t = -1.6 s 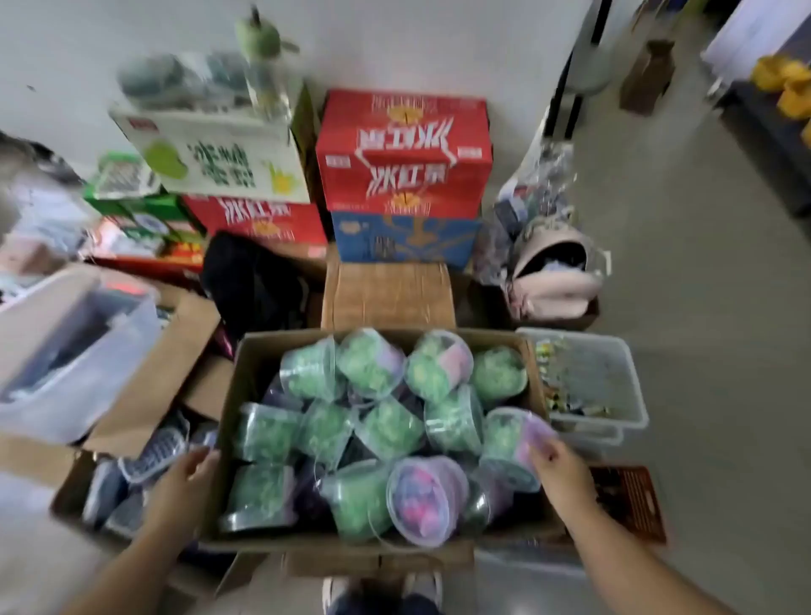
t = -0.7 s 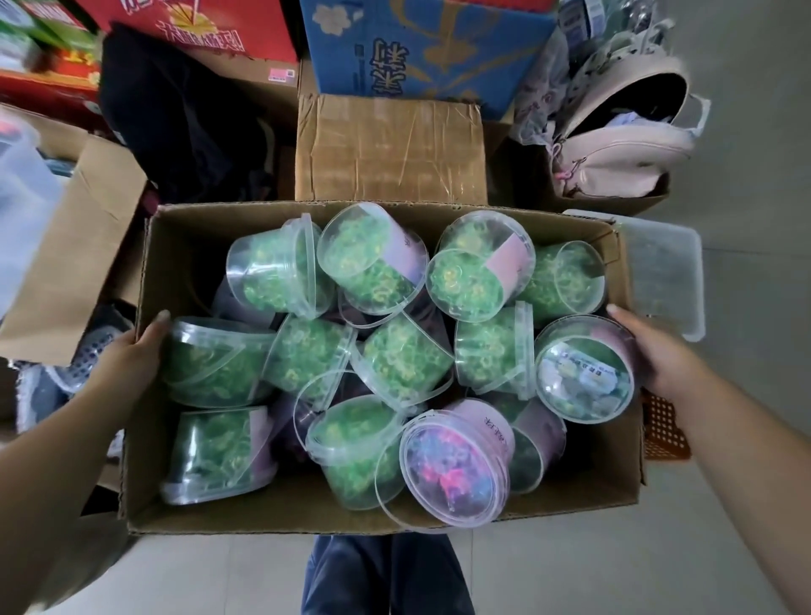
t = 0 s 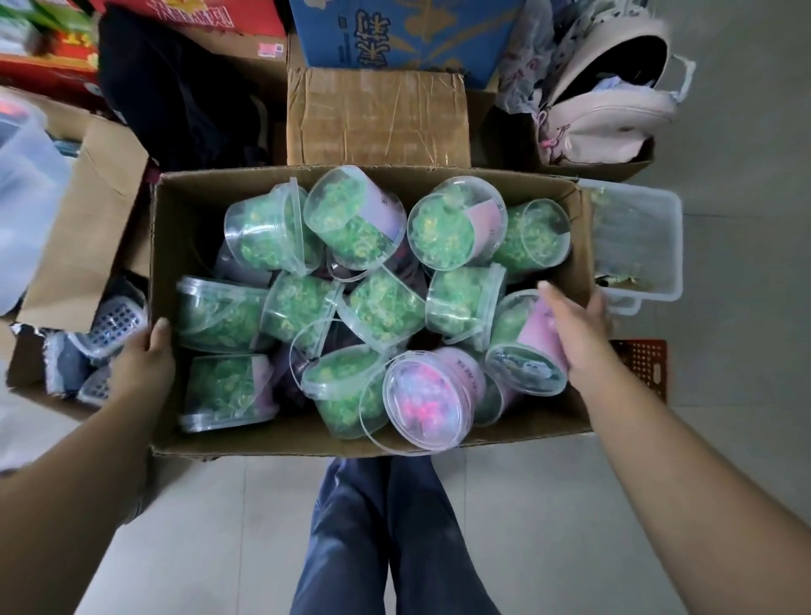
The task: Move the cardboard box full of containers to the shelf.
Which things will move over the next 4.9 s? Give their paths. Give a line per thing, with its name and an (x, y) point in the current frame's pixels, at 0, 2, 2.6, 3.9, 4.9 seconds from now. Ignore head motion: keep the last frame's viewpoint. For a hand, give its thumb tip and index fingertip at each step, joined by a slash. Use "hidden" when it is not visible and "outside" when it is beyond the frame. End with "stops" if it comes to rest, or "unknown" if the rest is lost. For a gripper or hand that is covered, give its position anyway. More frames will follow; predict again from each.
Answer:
open cardboard box of tubs: (371, 311) (562, 515) outside outside outside
green pod tub with pink label: (532, 341) outside stops
left hand: (160, 319)/(164, 335) (276, 270)/(238, 301) outside outside outside
right hand: (534, 280)/(582, 284) outside outside outside outside

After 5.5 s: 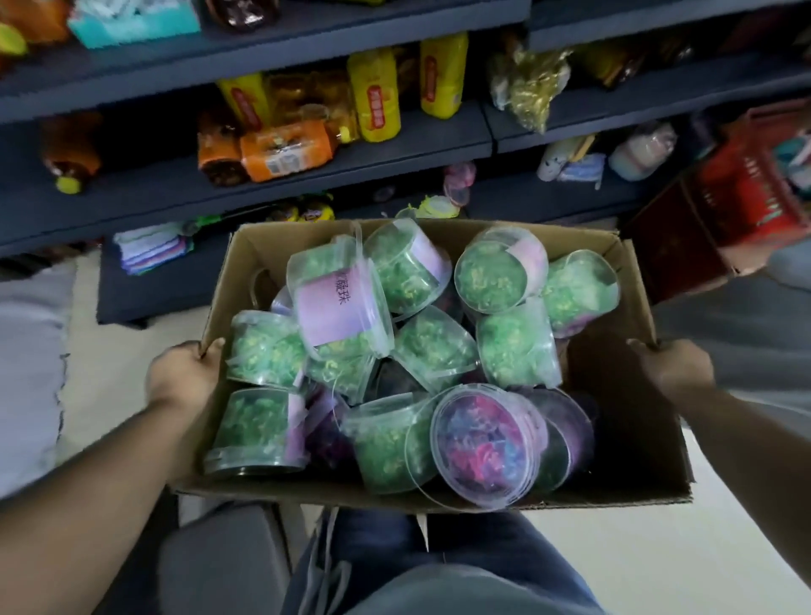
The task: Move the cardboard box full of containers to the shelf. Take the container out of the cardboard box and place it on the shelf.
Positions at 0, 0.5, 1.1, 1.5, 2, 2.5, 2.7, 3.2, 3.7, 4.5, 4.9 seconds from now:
open cardboard box of tubs: (431, 363) (424, 312) (451, 315) (464, 297) (473, 289) (468, 293) stops
tub of pink and blue pods: (488, 445) (488, 445) (488, 445) (488, 445) (488, 445) (488, 445) (423, 324) (453, 259) (438, 137) outside hidden
green pod tub with pink label: (342, 311) (342, 311) (342, 311) (342, 311) (342, 311) (342, 311) (342, 311) (342, 311) (471, 216) (498, 29) hidden
left hand: (215, 333)/(211, 370) (304, 202)/(282, 214) (421, 181)/(399, 185) (442, 184)/(426, 187) (441, 181)/(427, 184) (430, 194)/(428, 198) (408, 251)/(406, 260) (430, 275)/(456, 254) (434, 179)/(437, 138) (448, 52)/(458, 39) outside
right hand: (630, 338)/(643, 358) (586, 410)/(586, 443) (515, 475)/(503, 500) (506, 435)/(493, 450) (515, 426)/(502, 445) (464, 335)/(482, 366) (418, 319)/(449, 345) (470, 280)/(455, 288) (480, 209)/(467, 261) (511, 70)/(551, 127) outside

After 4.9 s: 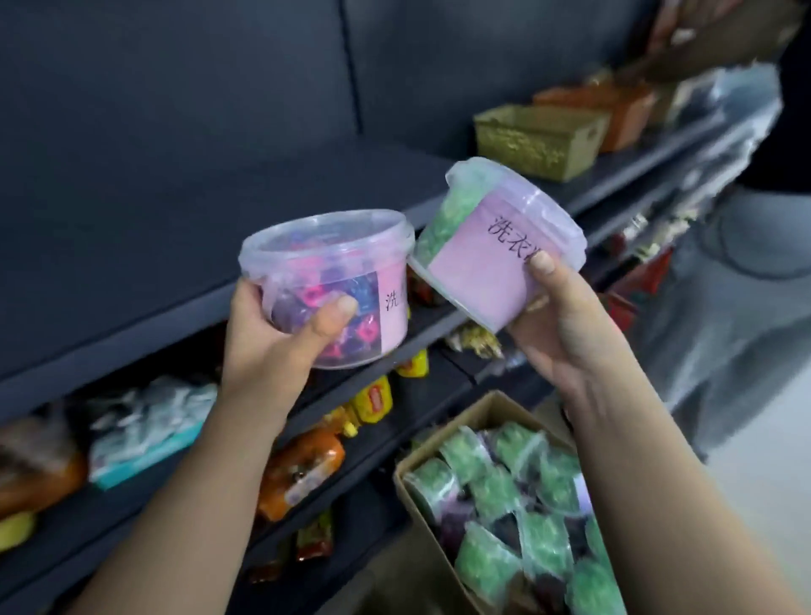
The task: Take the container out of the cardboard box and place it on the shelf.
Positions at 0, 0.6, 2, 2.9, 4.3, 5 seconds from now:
tub of pink and blue pods: (332, 288) outside outside hidden hidden hidden
green pod tub with pink label: (494, 243) outside outside hidden hidden hidden
tub of green pods: hidden hidden hidden hidden (605, 596) outside
left hand: (348, 310)/(302, 254) outside outside (214, 438)/(208, 423) (554, 529)/(522, 529) (534, 560)/(521, 562)
right hand: (528, 253)/(488, 225) outside outside (361, 427)/(373, 388) (603, 567)/(621, 603) outside

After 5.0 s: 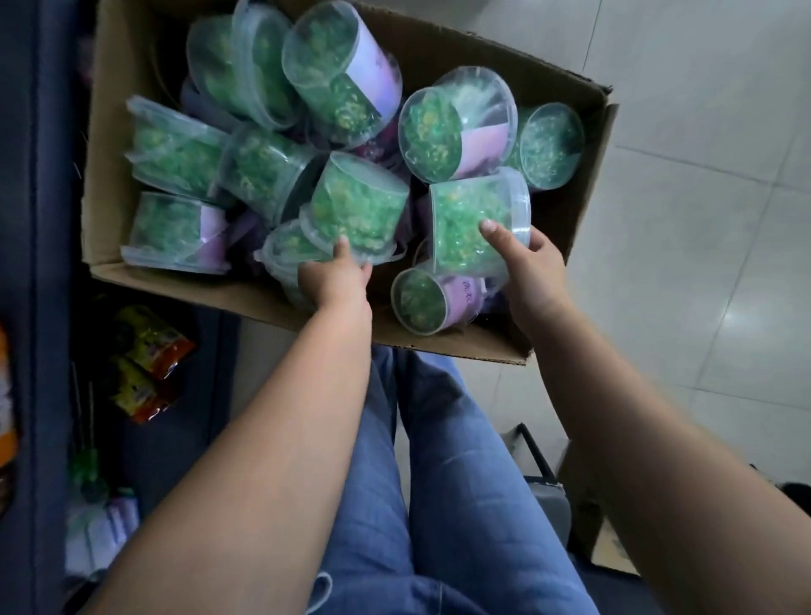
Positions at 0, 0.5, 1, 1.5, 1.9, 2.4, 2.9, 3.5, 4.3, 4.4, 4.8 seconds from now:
tub of green pods: (356, 207) (359, 234) hidden hidden hidden hidden hidden hidden hidden hidden hidden
left hand: (343, 236)/(334, 244) (322, 215)/(305, 216) unknown

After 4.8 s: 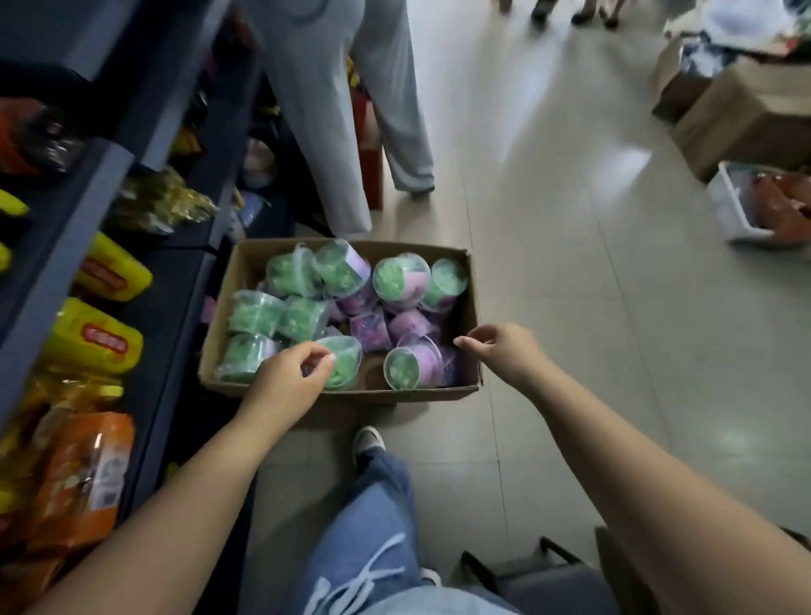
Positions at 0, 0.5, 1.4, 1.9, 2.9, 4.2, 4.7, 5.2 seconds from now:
tub of green pods: (338, 361) (333, 357) (344, 357) (328, 325) hidden hidden hidden hidden
green pod tub with pink label: (413, 365) (411, 361) (413, 368) (396, 325) outside hidden hidden hidden
left hand: (329, 355)/(331, 356) (331, 336)/(309, 339) (337, 354)/(332, 355) (316, 328)/(315, 326) unknown
right hand: (453, 336)/(459, 344) (416, 331)/(429, 345) (410, 334)/(416, 337) (404, 309)/(406, 305) unknown

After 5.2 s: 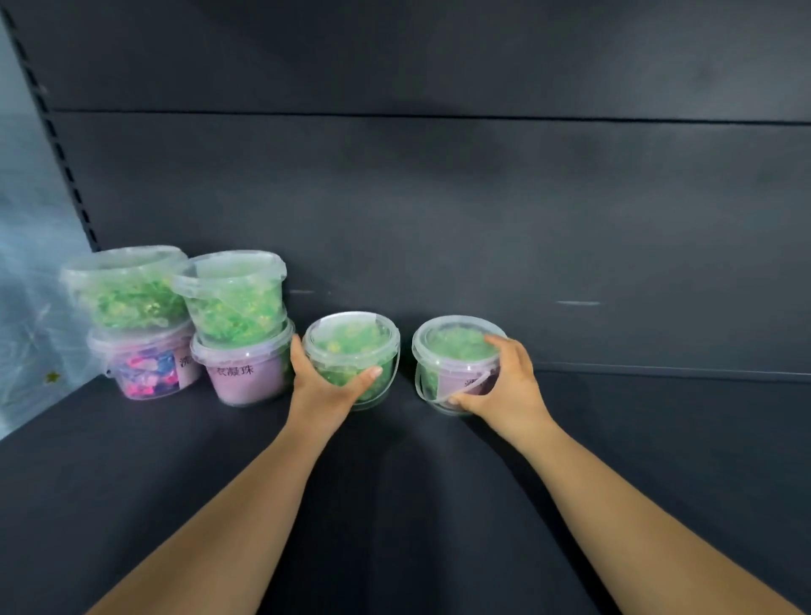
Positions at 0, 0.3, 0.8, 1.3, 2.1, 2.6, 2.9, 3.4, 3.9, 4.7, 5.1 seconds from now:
left hand: (376, 368)/(295, 329) (367, 390)/(315, 349) unknown
right hand: (448, 399)/(479, 332) (474, 411)/(520, 331) unknown

